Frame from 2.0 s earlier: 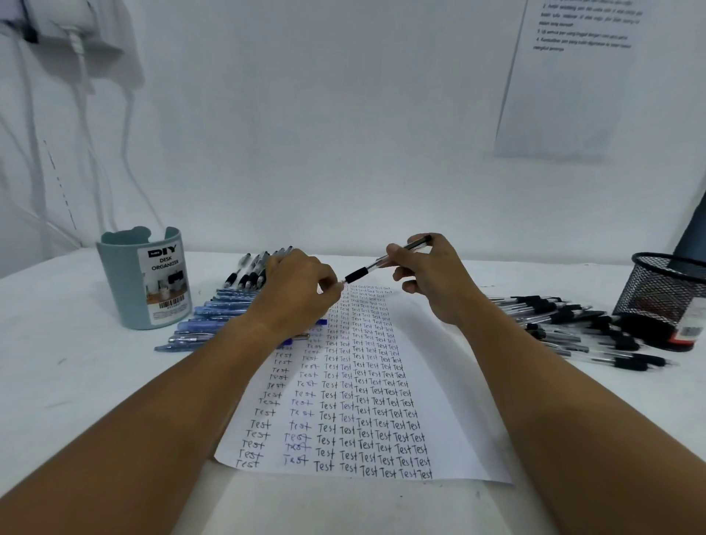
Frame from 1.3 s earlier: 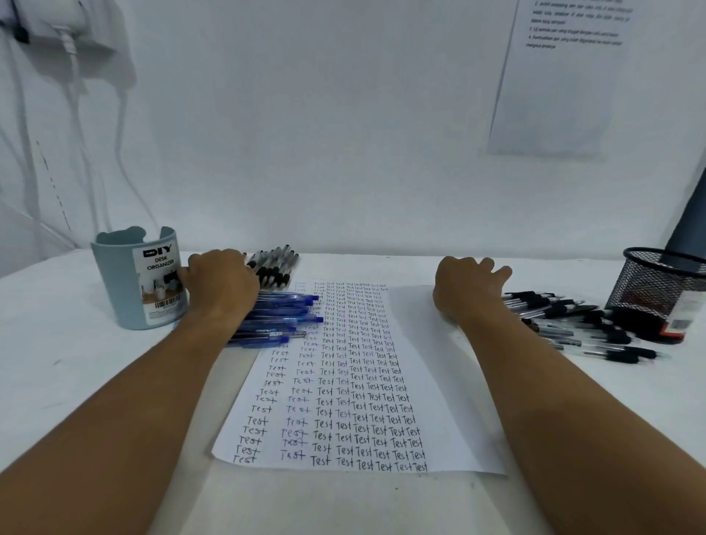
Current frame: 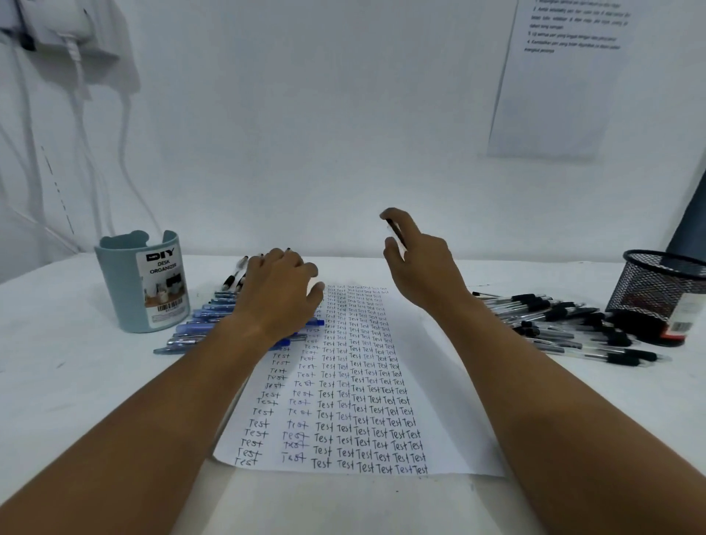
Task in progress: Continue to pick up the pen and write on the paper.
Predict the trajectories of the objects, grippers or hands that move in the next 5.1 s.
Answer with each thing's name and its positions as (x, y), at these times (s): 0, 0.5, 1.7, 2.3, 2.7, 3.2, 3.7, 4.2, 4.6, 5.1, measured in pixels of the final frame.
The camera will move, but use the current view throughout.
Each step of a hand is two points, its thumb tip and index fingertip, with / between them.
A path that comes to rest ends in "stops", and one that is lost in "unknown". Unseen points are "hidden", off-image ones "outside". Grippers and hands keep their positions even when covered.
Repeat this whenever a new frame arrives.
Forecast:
clear pen with black grip: (398, 235) (426, 252) (416, 259) (420, 260) (417, 261) (418, 261) (418, 260) (421, 258) (421, 258) (426, 258)
left hand: (321, 278)/(315, 266) (346, 302)/(340, 303) (351, 311)/(344, 315) (351, 311)/(347, 313) stops
right hand: (392, 237)/(381, 215) (431, 232)/(427, 246) (391, 285)/(400, 273) (393, 284)/(402, 272) (391, 286)/(400, 275) (389, 284)/(399, 274) (393, 286)/(403, 274) (398, 285)/(406, 273) (399, 283)/(406, 272) (402, 281)/(410, 269)

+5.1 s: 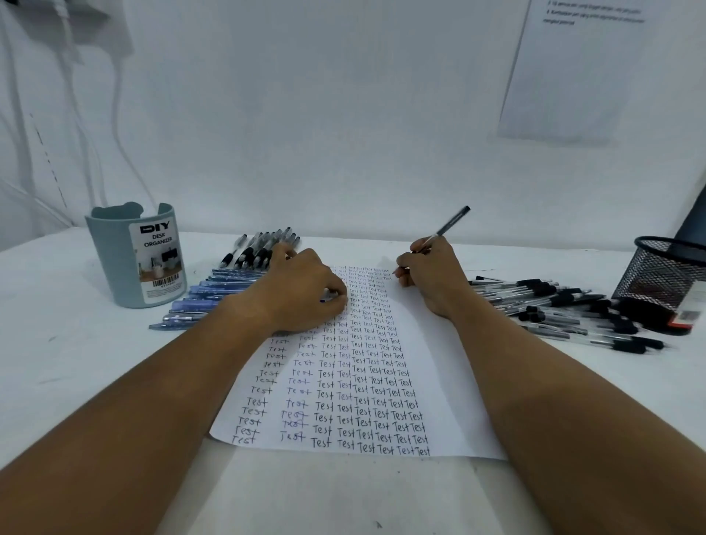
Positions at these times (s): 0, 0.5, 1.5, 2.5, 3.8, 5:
clear pen with black grip: (431, 240) (441, 236) (444, 237) (359, 241) hidden hidden
clear pen with black grip: hidden hidden hidden hidden (473, 295) (421, 249)
white paper sheet with handwritten Test words: (359, 352) (359, 352) (355, 374) stops
left hand: (351, 292)/(351, 293) (352, 291)/(351, 292) (356, 324)/(351, 304) (329, 248)/(325, 255) (249, 251)/(230, 267) (347, 293)/(354, 292)
right hand: (405, 263)/(414, 252) (426, 242)/(439, 234) (439, 229)/(447, 231) (422, 243)/(436, 225) (465, 281)/(451, 274) (428, 227)/(424, 240)

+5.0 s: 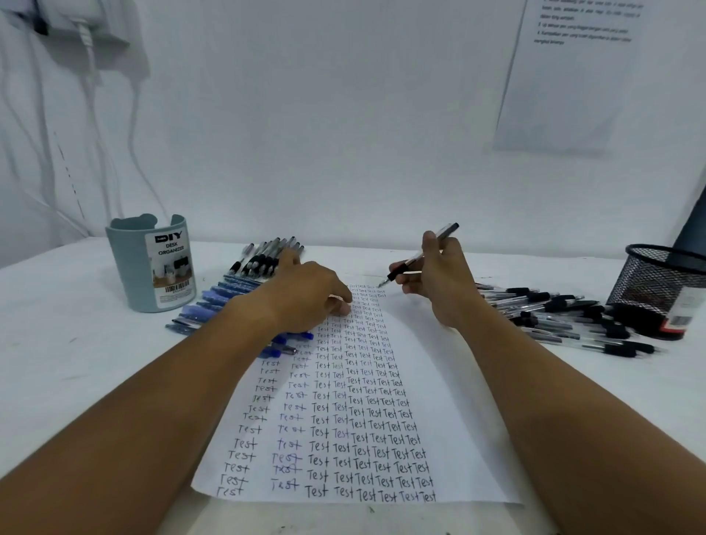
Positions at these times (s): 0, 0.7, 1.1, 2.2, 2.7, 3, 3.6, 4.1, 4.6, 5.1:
clear pen with black grip: (419, 256) (417, 258) (416, 258) (416, 256) (416, 255) (416, 255) (432, 249) (432, 246) (403, 256) (309, 232)
left hand: (348, 298)/(355, 298) (352, 302)/(357, 302) (353, 301)/(358, 300) (352, 302)/(357, 301) (352, 303)/(356, 300) (353, 304)/(356, 300) (353, 305)/(356, 297) (355, 298)/(354, 287) (365, 275)/(357, 278) (293, 248)/(287, 262)
right hand: (426, 235)/(422, 247) (388, 288)/(402, 271) (390, 290)/(403, 272) (393, 288)/(403, 271) (394, 284)/(403, 270) (394, 287)/(403, 271) (430, 239)/(441, 243) (424, 233)/(437, 245) (394, 246)/(411, 248) (458, 274)/(451, 265)

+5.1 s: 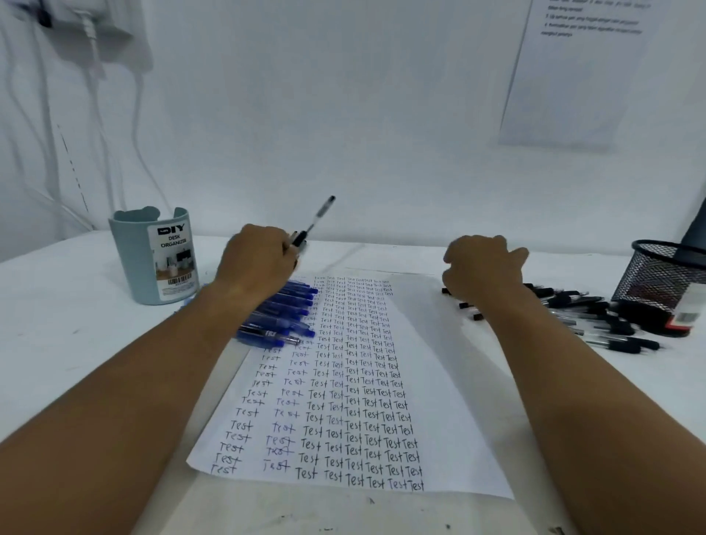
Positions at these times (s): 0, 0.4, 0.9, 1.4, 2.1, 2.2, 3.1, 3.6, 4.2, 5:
clear pen with black grip: (311, 226) (276, 237) hidden hidden hidden hidden hidden hidden hidden hidden
clear pen with black grip: hidden hidden (447, 293) (443, 282) (440, 255) (436, 251) (426, 258) (425, 257) (430, 259) (432, 258)
left hand: (295, 242)/(289, 256) (266, 246)/(254, 261) (271, 254)/(251, 263) (276, 256)/(253, 261) (346, 283)/(347, 282) (347, 289)/(350, 287) (358, 297)/(356, 297) stops
right hand: (460, 269)/(454, 260) (471, 285)/(461, 276) (430, 275)/(411, 279) (425, 274)/(406, 271) (432, 226)/(436, 205) (437, 222)/(434, 219) (397, 286)/(410, 268) (397, 286)/(410, 272) (400, 285)/(415, 269) (403, 287)/(416, 270)

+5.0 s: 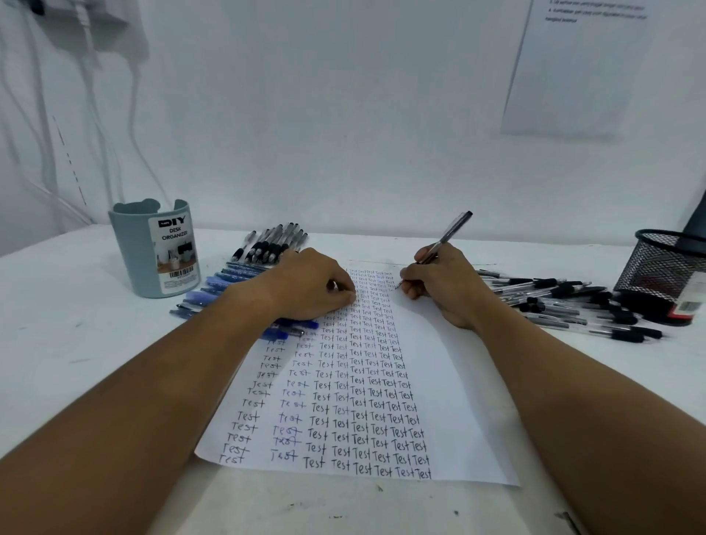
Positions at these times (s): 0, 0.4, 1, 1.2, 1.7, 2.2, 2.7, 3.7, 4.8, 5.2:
clear pen with black grip: (435, 249) (432, 246) (438, 242) (446, 232) (446, 239) (425, 244) (397, 248) hidden hidden hidden
clear pen with black grip: hidden hidden hidden hidden hidden hidden hidden (439, 281) (445, 250) (429, 251)
left hand: (357, 290)/(358, 288) (357, 290)/(358, 288) (357, 289)/(358, 287) (358, 290)/(359, 289) (357, 291)/(358, 288) (363, 279)/(359, 262) (355, 257)/(348, 264) (261, 243)/(245, 255) (348, 278)/(347, 277) (358, 291)/(356, 289)
right hand: (406, 278)/(419, 261) (404, 277)/(416, 262) (411, 253)/(418, 253) (440, 225)/(428, 239) (460, 218)/(451, 229) (432, 228)/(457, 220) (419, 219)/(436, 225) (420, 273)/(401, 262) (433, 232)/(444, 208) (415, 244)/(426, 246)

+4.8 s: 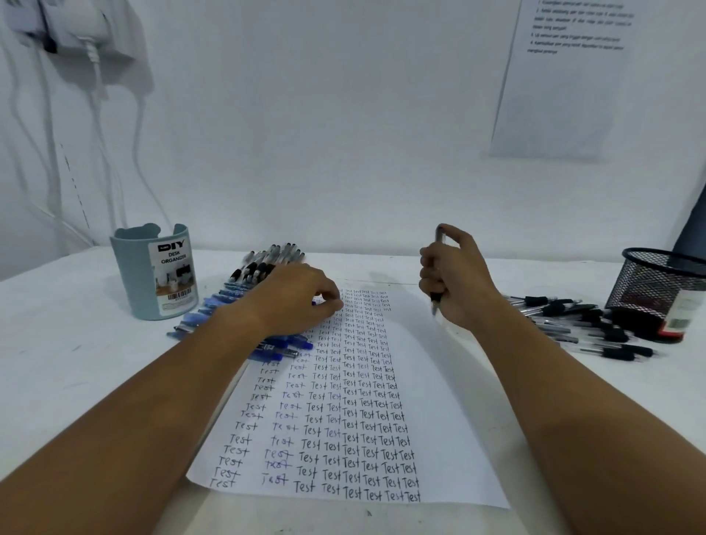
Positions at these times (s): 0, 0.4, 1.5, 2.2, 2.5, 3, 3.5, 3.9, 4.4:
clear pen with black grip: (437, 270) (422, 271) (420, 274) (423, 271) (423, 271) (426, 271) (435, 270) (444, 264) (421, 267)
left hand: (343, 299)/(342, 297) (352, 312)/(351, 309) (353, 316)/(352, 312) (352, 316)/(351, 312) (353, 317)/(352, 313) (351, 315)/(352, 312) (352, 315)/(352, 310) (352, 315)/(353, 312) (352, 300)/(350, 285)
right hand: (425, 252)/(436, 229) (409, 264)/(419, 266) (394, 299)/(410, 281) (397, 299)/(411, 281) (399, 298)/(413, 280) (399, 298)/(415, 280) (407, 282)/(421, 274) (440, 256)/(427, 270) (424, 259)/(451, 244)

